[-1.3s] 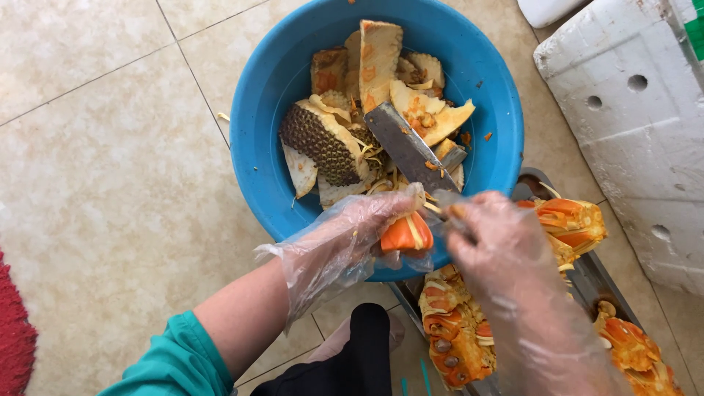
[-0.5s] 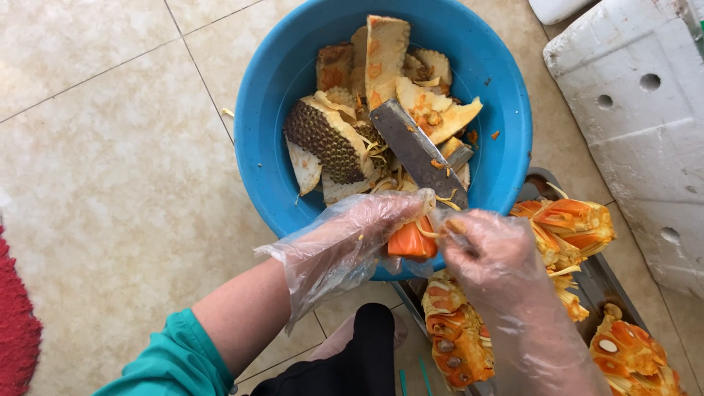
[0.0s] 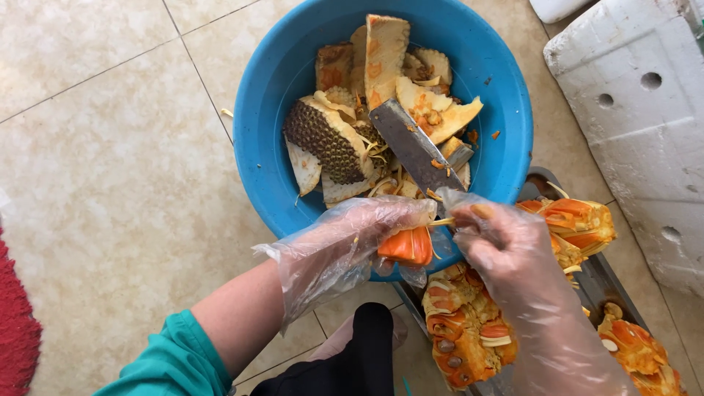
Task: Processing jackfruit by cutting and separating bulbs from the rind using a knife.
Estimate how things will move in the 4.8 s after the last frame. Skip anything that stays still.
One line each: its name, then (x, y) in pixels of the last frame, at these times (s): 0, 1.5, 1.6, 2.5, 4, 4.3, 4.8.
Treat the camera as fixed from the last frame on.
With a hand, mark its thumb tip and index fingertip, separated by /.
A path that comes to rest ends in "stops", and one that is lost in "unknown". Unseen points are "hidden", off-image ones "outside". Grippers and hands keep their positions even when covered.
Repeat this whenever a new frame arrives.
wooden-handled knife: (431, 171) (425, 162) (426, 166) (480, 230) (440, 180) stops
pair of orange jackfruit bulbs: (406, 245) (394, 199) (394, 199) (383, 195) outside outside outside
left hand: (434, 213)/(422, 214) (385, 173)/(407, 179) (383, 175)/(405, 180) (384, 179)/(398, 205) outside (602, 375)/outside outside
right hand: (472, 241)/(449, 217) (433, 211)/(438, 159) (434, 213)/(439, 157) (472, 276)/(511, 218) outside outside outside

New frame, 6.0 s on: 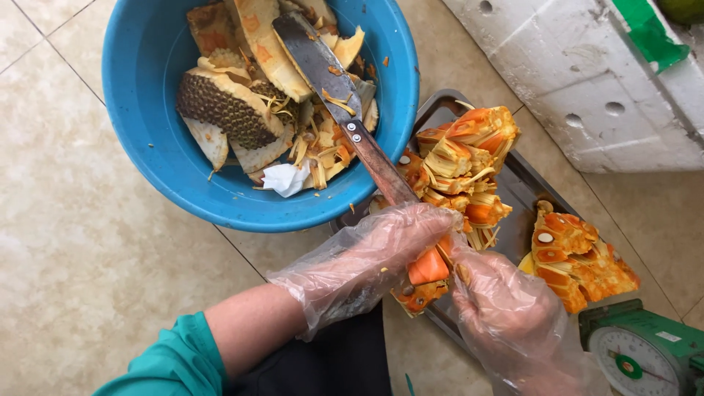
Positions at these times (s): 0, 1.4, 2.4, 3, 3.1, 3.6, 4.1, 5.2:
pair of orange jackfruit bulbs: (429, 265) (293, 196) (480, 250) outside outside outside outside hidden
left hand: (450, 216)/(451, 236) (306, 162)/(319, 176) (469, 204)/(509, 230) outside outside/(594, 380) outside outside (316, 83)/(314, 82)
right hand: (467, 284)/(457, 250) (351, 105)/(340, 117) (472, 276)/(471, 221) outside outside outside outside (506, 316)/(514, 294)

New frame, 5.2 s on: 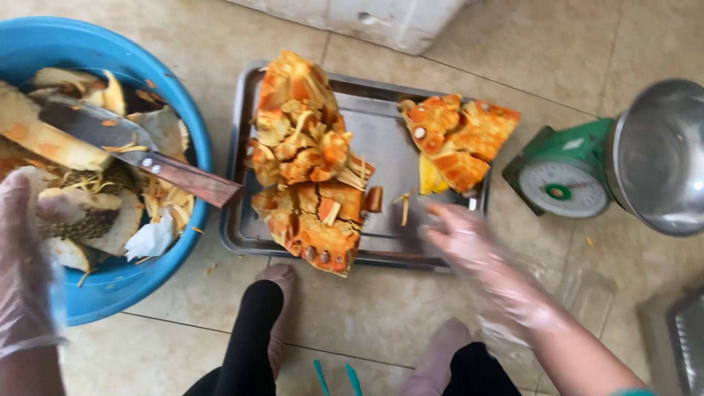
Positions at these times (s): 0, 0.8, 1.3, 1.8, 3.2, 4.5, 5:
single orange jackfruit bulb: (374, 199) (398, 196) (260, 211) (224, 222) (107, 233) (108, 243) (80, 240)
left hand: (15, 172)/(41, 166) (204, 209)/(219, 154) (191, 199)/(234, 168) (151, 209)/(189, 183) (16, 224)/(62, 191) (60, 224)/(82, 186) (19, 224)/(43, 188)
right hand: (426, 230)/(425, 205) (401, 202)/(396, 181) (268, 210)/(246, 154) (214, 220)/(190, 187) (70, 246)/(86, 239) (109, 178)/(132, 186) (90, 179)/(51, 133)

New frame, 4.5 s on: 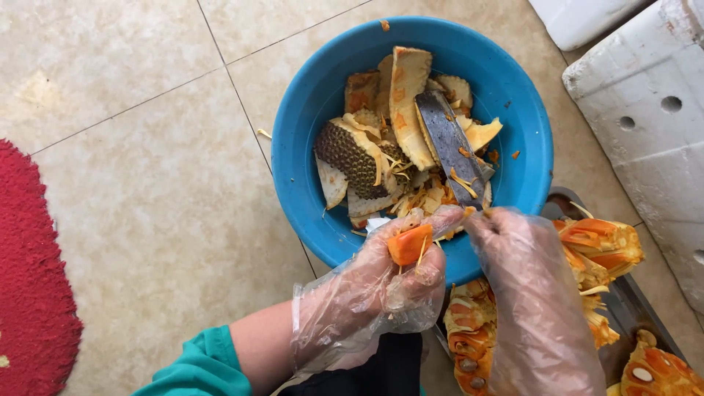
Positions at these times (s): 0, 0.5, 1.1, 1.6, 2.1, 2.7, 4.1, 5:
single orange jackfruit bulb: (409, 243) (404, 229) (430, 252) (529, 256) outside outside hidden hidden
left hand: (423, 221)/(467, 216) (416, 204)/(447, 195) (437, 216)/(462, 229) (417, 206)/(489, 225) (522, 290)/(565, 300) (586, 369)/(593, 382) (383, 175)/(469, 177) (367, 180)/(415, 170)
right hand: (474, 218)/(476, 235) (530, 255)/(551, 211) (445, 269)/(433, 228) (542, 263)/(533, 241) outside outside (470, 191)/(477, 186) (396, 202)/(406, 188)

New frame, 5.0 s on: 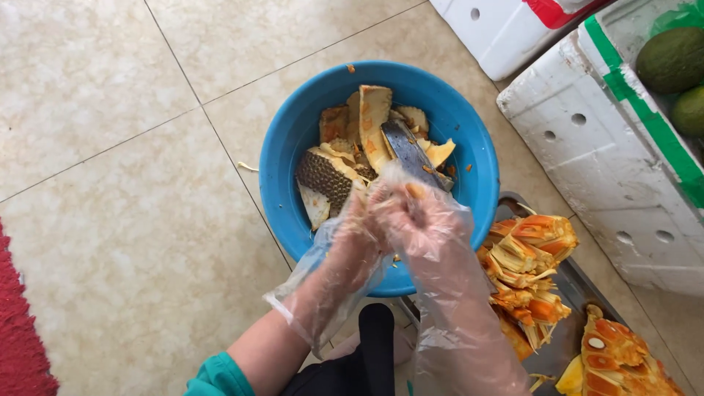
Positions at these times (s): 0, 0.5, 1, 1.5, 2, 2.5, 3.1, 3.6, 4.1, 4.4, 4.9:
large fibrous jackfruit chunk: (528, 267) (528, 267) (528, 267) (528, 267) (528, 267) (528, 267) (528, 267) (513, 261) (549, 276) (532, 270) (547, 274)
left hand: (354, 193)/(392, 182) (325, 182)/(397, 176) (374, 180)/(368, 166) (479, 196)/(434, 150) (581, 276)/(570, 235) (604, 392)/outside (546, 374)/(517, 379) (541, 389)/(506, 393) (533, 389)/(504, 391) (509, 386)/(500, 392) (582, 329)/(553, 314)
right hand: (383, 208)/(389, 196) (400, 218)/(411, 185) (362, 254)/(367, 261) outside outside outside (569, 340)/(581, 313) (551, 302)/(521, 309) (561, 346)/(567, 321) (542, 338)/(546, 316) (556, 342)/(564, 317)

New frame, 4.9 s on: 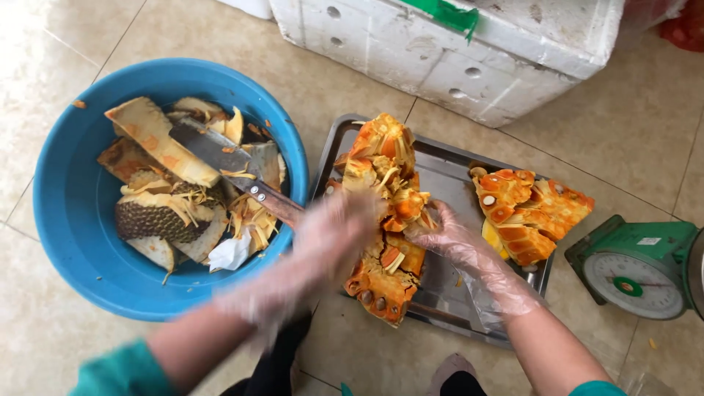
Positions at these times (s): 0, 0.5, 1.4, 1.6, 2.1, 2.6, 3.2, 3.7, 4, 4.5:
large fibrous jackfruit chunk: (385, 176) (384, 176) (387, 170) (388, 168) (392, 173) (529, 104) (522, 149) (535, 109) (432, 162) (380, 188)
left hand: (380, 222)/(377, 217) (383, 114)/(374, 131) (404, 132)/(395, 125) (410, 135)/(405, 126) (413, 144)/(404, 133) (420, 96)/(422, 84) (470, 98)/(489, 89) (439, 133)/(456, 50) (368, 122)/(397, 86) (373, 148)/(362, 148)
right hand: (407, 237)/(427, 202) (418, 222)/(433, 186) (424, 210)/(423, 214) (409, 207)/(420, 204) (407, 203)/(433, 175) (573, 169)/(623, 86) (597, 195)/(613, 105) (640, 138)/(638, 87) (490, 188)/(497, 139) (392, 223)/(416, 186)

